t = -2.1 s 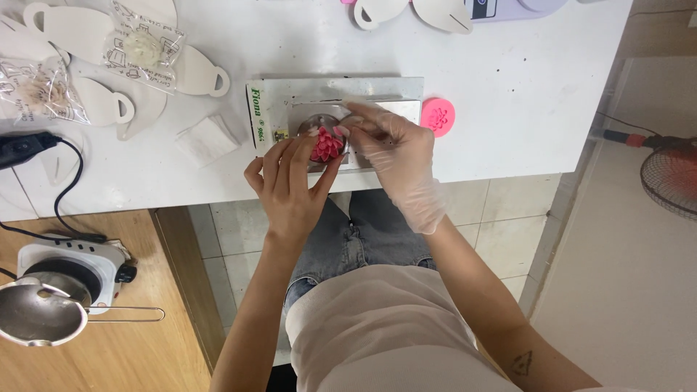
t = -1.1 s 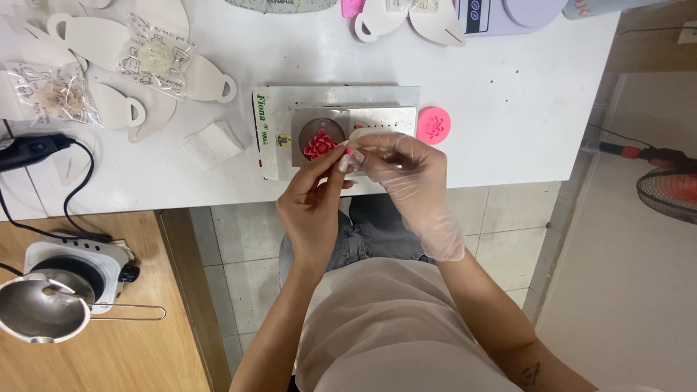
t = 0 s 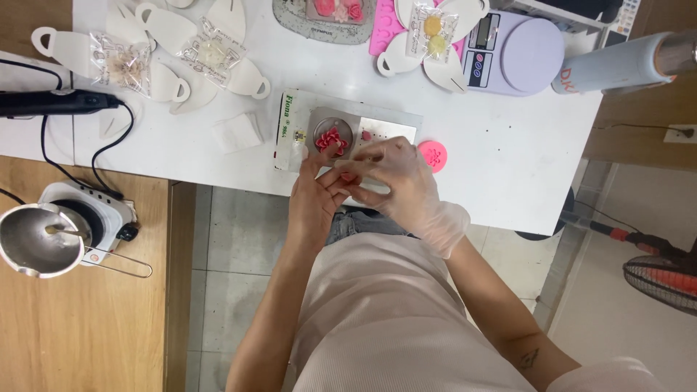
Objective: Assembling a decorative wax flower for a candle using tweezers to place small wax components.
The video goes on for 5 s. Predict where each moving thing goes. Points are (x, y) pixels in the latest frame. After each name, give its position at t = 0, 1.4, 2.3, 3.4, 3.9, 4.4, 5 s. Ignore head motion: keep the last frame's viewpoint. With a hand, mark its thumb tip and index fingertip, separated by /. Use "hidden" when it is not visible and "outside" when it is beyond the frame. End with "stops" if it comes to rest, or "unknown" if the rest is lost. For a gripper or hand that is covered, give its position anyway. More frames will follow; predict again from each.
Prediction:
small pink wax petal: (347, 176) (348, 172) (356, 178) (358, 177) (359, 172) (357, 163) (353, 132)
left hand: (305, 159)/(337, 147) (333, 178)/(350, 170) (339, 173)/(342, 161) (343, 176)/(348, 169) (349, 171)/(354, 164) (348, 165)/(353, 159) (348, 158)/(330, 131)
right hand: (352, 189)/(342, 163) (359, 175)/(362, 164) (367, 185)/(364, 169) (367, 179)/(368, 169) (366, 172)/(363, 163) (367, 166)/(363, 157) (363, 135)/(359, 124)

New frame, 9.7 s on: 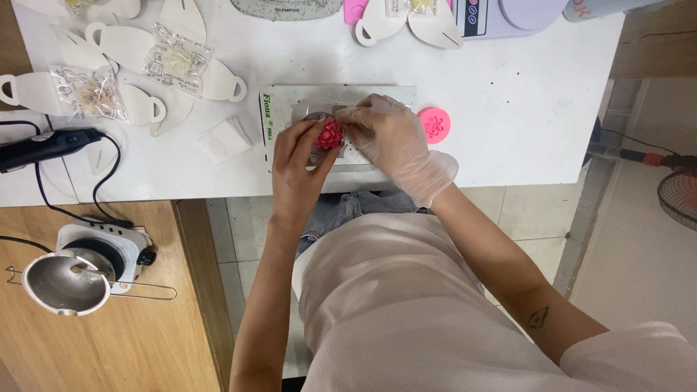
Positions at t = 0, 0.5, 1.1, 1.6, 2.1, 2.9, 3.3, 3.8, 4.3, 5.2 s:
red-pink wax flower: (330, 134) (330, 134) (330, 133) (327, 134) (323, 130) (298, 88) stops
small pink wax petal: hidden hidden hidden hidden hidden (364, 136) (358, 134) (364, 191) (343, 186) (311, 165)
left hand: (340, 149)/(323, 122) (341, 149)/(324, 123) (338, 149)/(321, 125) (338, 149)/(319, 122) (334, 152)/(302, 124) (329, 190)/(299, 168) (342, 194)/(315, 169) (357, 187)/(359, 180) (334, 178)/(339, 183) (312, 154)/(313, 168)
right hand: (348, 130)/(338, 117) (348, 131)/(341, 120) (350, 130)/(342, 119) (346, 129)/(341, 117) (356, 125)/(353, 112) (360, 142)/(374, 132) (361, 139)/(370, 134) (374, 189)/(370, 176) (352, 196)/(353, 177) (314, 178)/(322, 167)

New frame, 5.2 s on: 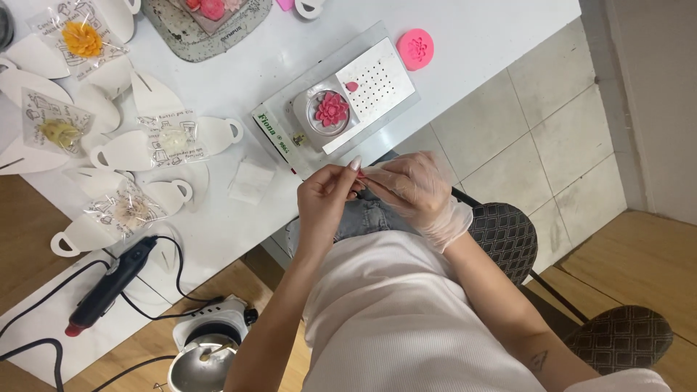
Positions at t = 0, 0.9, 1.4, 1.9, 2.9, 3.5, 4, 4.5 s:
small pink wax petal: (359, 173) (318, 162) (295, 134) (297, 132) (301, 127) (303, 127) hidden hidden
left hand: (354, 164)/(360, 175) (313, 168)/(321, 153) (292, 145)/(292, 133) (303, 127)/(301, 112) (287, 131)/(292, 118) (301, 133)/(303, 122) (304, 132)/(303, 124) (302, 137)/(299, 122)
right hand: (368, 183)/(371, 170) (335, 176)/(339, 160) (343, 173)/(346, 157) (348, 174)/(351, 158) (349, 171)/(352, 160) (350, 171)/(352, 161) (351, 170)/(353, 159) (381, 132)/(383, 118)

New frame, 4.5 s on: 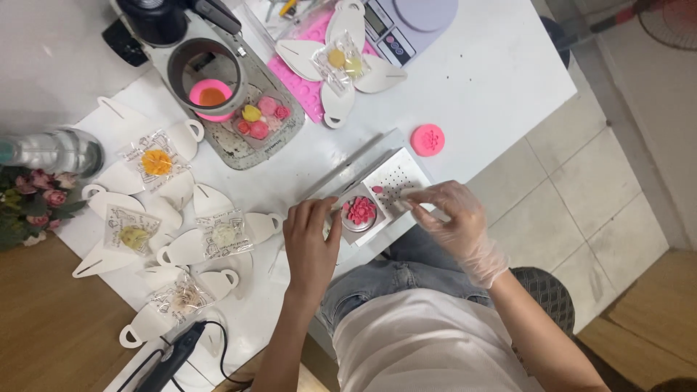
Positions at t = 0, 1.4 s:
left hand: (339, 215)/(335, 202) (352, 291)/(333, 290)
right hand: (412, 205)/(412, 193) (291, 23)/(294, 5)

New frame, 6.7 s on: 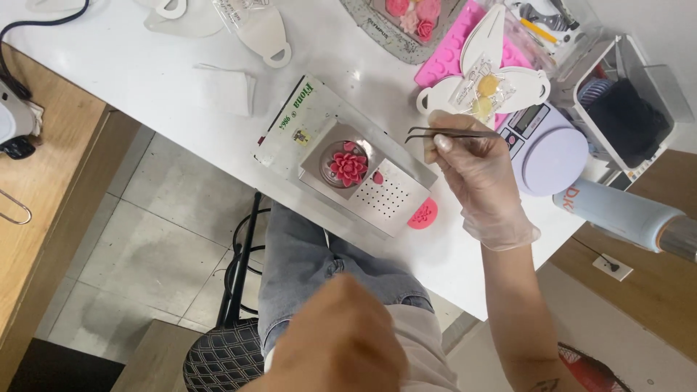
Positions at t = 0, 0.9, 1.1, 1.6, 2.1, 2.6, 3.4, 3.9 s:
curved metal tweezers: (452, 133) (407, 144) (407, 143) (401, 136) (403, 140) (399, 137) (384, 132) (392, 129)
left hand: (397, 369)/(371, 338) (342, 146)/(328, 134) (342, 147)/(327, 135) (340, 146)/(328, 137) (343, 145)/(328, 137) (340, 145)/(328, 137) (325, 142)/(322, 137) (329, 147)/(325, 129)
right hand: (446, 137)/(441, 119) (384, 147)/(386, 144) (384, 146)/(386, 146) (375, 140)/(376, 142) (381, 142)/(382, 146) (379, 142)/(375, 139) (365, 143)/(364, 134) (374, 141)/(372, 131)

